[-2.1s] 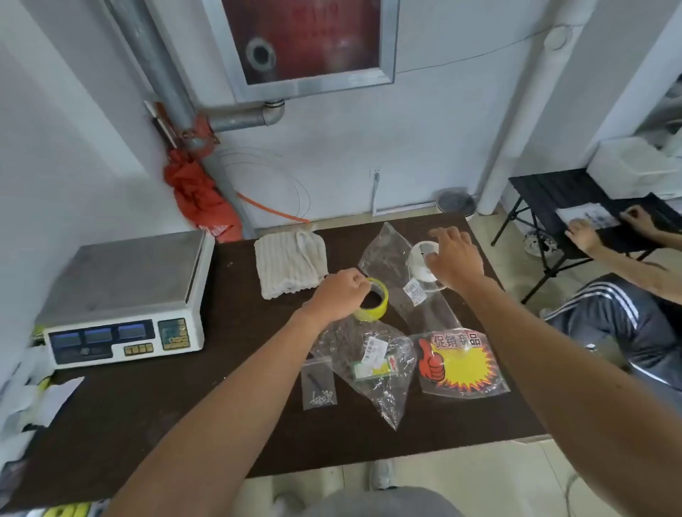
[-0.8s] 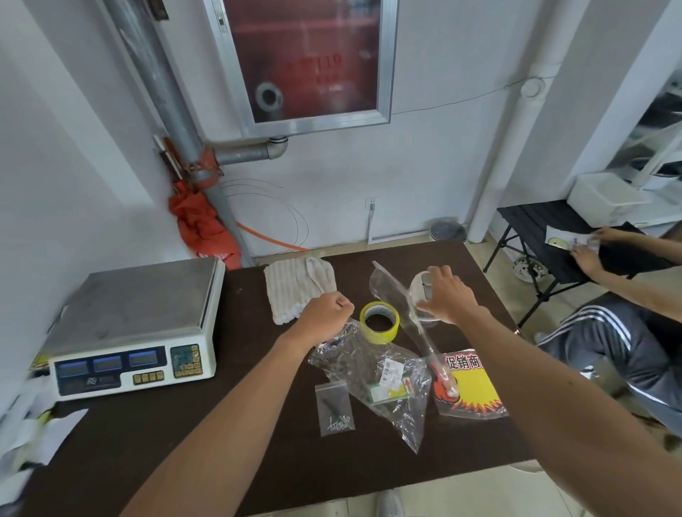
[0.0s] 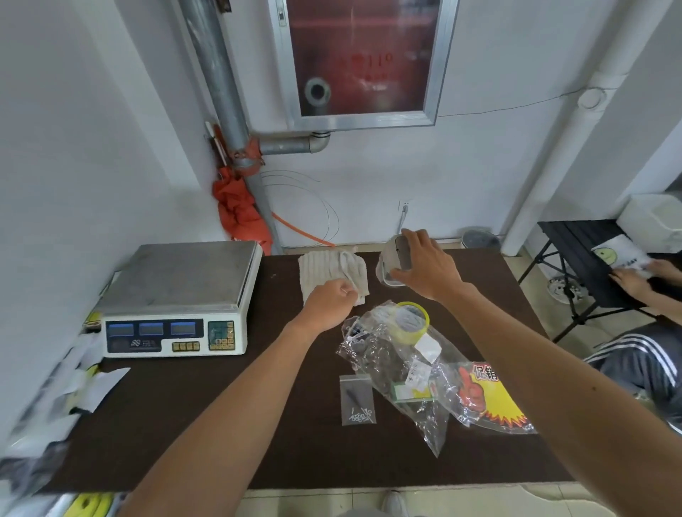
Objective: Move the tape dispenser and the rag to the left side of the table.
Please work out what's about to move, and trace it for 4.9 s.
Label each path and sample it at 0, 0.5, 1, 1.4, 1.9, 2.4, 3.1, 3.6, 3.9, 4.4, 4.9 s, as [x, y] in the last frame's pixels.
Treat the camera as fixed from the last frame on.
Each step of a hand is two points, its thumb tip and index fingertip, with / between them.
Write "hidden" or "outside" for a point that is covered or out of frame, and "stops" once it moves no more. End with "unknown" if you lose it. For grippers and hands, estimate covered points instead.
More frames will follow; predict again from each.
clear jug with white lid: [394, 262] [300, 292] [242, 347] [198, 361] [173, 360] stops
left hand: [354, 291]/[354, 290] [296, 307]/[288, 305] [230, 365]/[229, 365] [181, 376]/[185, 378] [147, 374]/[156, 368] [144, 373]/[160, 367] [210, 301]/[218, 295] [291, 289]/[287, 283] [309, 297]/[300, 291] [311, 295]/[305, 294] [304, 299]/[306, 303]
right hand: [389, 276]/[404, 234] [294, 308]/[300, 261] [228, 370]/[237, 315] [181, 380]/[192, 338] [162, 374]/[167, 332] [167, 365]/[168, 331] [254, 318]/[265, 289] [332, 296]/[343, 277] [352, 288]/[359, 274] [355, 288]/[371, 285] [340, 289]/[352, 294]

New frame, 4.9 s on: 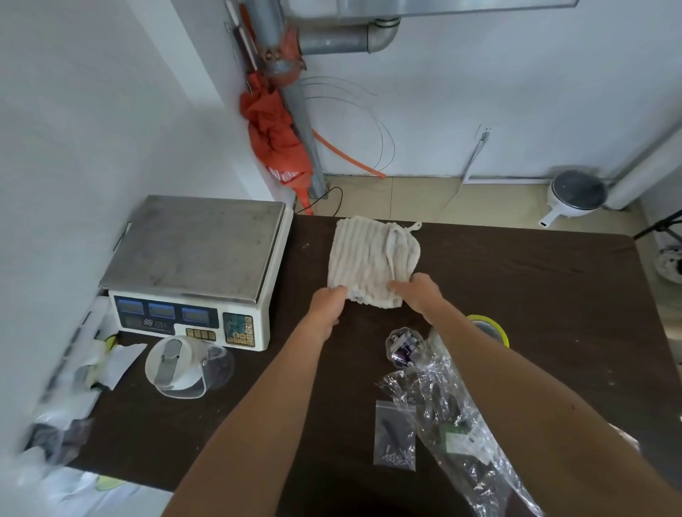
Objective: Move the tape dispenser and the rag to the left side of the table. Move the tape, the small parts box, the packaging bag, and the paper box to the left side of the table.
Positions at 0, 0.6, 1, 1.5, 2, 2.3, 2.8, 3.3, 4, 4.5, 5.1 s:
white ribbed rag: [372, 261] [368, 272] [340, 297] [253, 319] [108, 394] [101, 432] [146, 409] [143, 420] [125, 420] stops
clear plastic bag with square white label: [488, 369] [488, 369] [488, 369] [488, 369] [488, 369] [488, 369] [488, 369] [488, 369] [488, 369] [488, 369] [491, 396]
left hand: [342, 294]/[344, 296] [335, 288]/[335, 297] [320, 329]/[315, 307] [202, 384]/[219, 354] [29, 467]/[49, 442] [34, 465]/[40, 452] [87, 428]/[85, 411] [79, 399]/[80, 377] [199, 295]/[208, 283] [344, 328]/[352, 321] [452, 367]/[419, 358]
right hand: [391, 283]/[406, 286] [384, 290]/[382, 285] [348, 294]/[364, 294] [245, 307]/[263, 298] [71, 424]/[95, 386] [73, 479]/[92, 442] [121, 455]/[166, 408] [144, 447]/[170, 426] [260, 353]/[254, 356] [391, 334]/[387, 319] [485, 358]/[491, 340]

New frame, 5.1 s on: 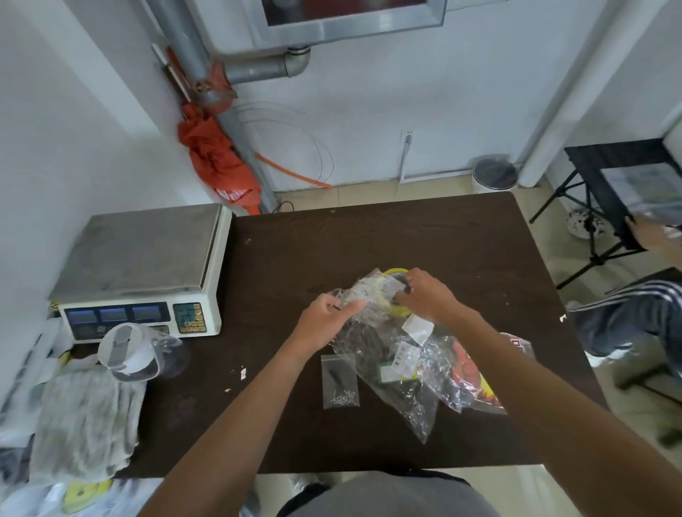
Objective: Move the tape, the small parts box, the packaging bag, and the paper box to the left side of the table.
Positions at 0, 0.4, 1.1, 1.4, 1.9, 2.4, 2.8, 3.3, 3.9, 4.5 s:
yellow tape roll: [395, 291] [397, 291] [400, 291] [403, 292] [364, 270] [279, 315] [237, 369] [196, 412] [181, 408] [177, 410]
clear plastic bag with square white label: [416, 333] [409, 339] [381, 377] [367, 381] [333, 372] stops
left hand: [363, 298]/[345, 305] [358, 319]/[352, 311] [309, 383]/[305, 372] [296, 377]/[291, 371] [283, 318]/[286, 322] [266, 330]/[276, 343] [217, 385]/[230, 394] [172, 440]/[185, 444] [161, 448]/[168, 432] [183, 403]/[185, 391]
right hand: [398, 295]/[405, 284] [396, 299]/[400, 282] [410, 295]/[424, 283] [413, 296]/[428, 295] [373, 271]/[380, 274] [285, 309]/[290, 304] [233, 363]/[241, 352] [194, 413]/[196, 394] [175, 431]/[179, 399] [198, 380]/[204, 346]

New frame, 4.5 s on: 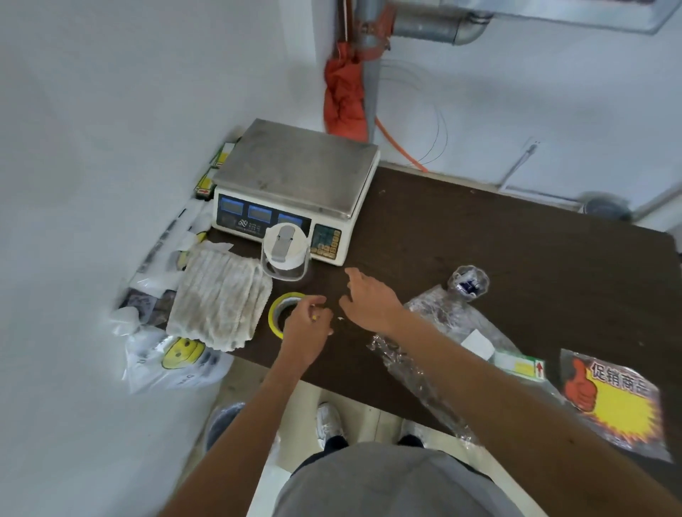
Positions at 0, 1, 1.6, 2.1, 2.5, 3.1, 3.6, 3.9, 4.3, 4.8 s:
small clear parts box: [469, 282] [471, 282] [475, 276] [414, 251] [354, 272] [334, 283] stops
left hand: [325, 310]/[326, 301] [477, 276]/[462, 267] [474, 270]/[478, 283] [400, 263]/[407, 258] [341, 292]/[348, 288] [325, 305]/[334, 297] [323, 302]/[333, 295] [326, 303]/[335, 295] [330, 294]/[329, 294] [421, 315]/[398, 331]
right hand: [343, 296]/[349, 269] [480, 299]/[496, 291] [484, 294]/[486, 289] [427, 271]/[420, 271] [365, 287]/[365, 282] [343, 295]/[346, 284] [343, 296]/[343, 280] [340, 295]/[342, 278] [345, 289]/[356, 267] [417, 275]/[428, 260]

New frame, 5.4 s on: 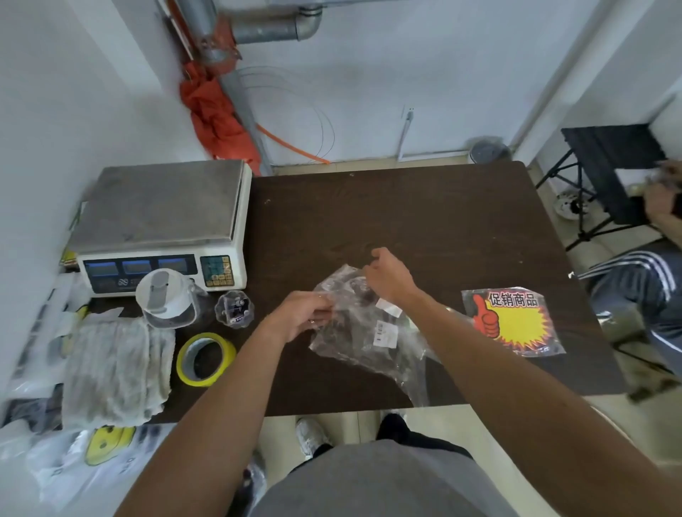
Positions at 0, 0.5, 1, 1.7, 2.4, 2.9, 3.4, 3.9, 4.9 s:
small zip bag of screws: hidden [369, 330] [369, 330] [369, 330] [342, 351] [283, 352] [259, 352] stops
clear plastic bag with square white label: [378, 306] [365, 245] [360, 225] stops
crinkled clear plastic bag with barcode label: [373, 341] [367, 279] [368, 273] [373, 263] stops
left hand: [334, 303]/[339, 305] [327, 257]/[328, 259] [331, 260]/[328, 263] [350, 343]/[350, 338] [328, 347]/[329, 351] [265, 353]/[272, 355] [240, 379]/[253, 380] [235, 385]/[244, 386] [335, 337]/[339, 337]
right hand: [364, 267]/[375, 253] [396, 244]/[403, 230] [382, 249]/[380, 259] [368, 325]/[372, 304] [346, 332]/[343, 327] [296, 361]/[295, 371] [270, 360]/[266, 365] [275, 361]/[273, 366] [383, 334]/[386, 330]

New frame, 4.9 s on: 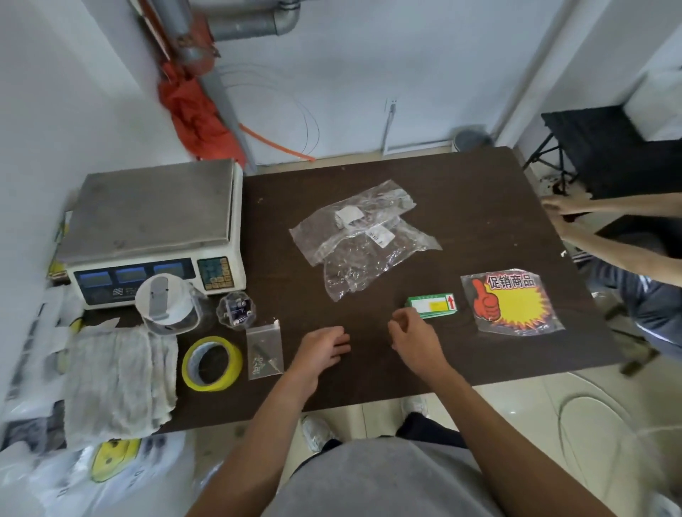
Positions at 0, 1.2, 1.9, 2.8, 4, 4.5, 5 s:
small green paper box: [432, 306] [431, 307] [408, 331] [391, 347] [332, 371] [251, 408] [213, 412]
left hand: [343, 330]/[345, 330] [422, 310]/[418, 306] [402, 337]/[398, 326] [373, 355]/[372, 341] [318, 380]/[313, 376] [236, 427]/[240, 420] [194, 422]/[196, 419]
right hand: [389, 323]/[392, 319] [440, 304]/[441, 308] [417, 338]/[417, 326] [408, 356]/[405, 332] [352, 362]/[350, 353] [271, 393]/[270, 395] [231, 411]/[231, 412]

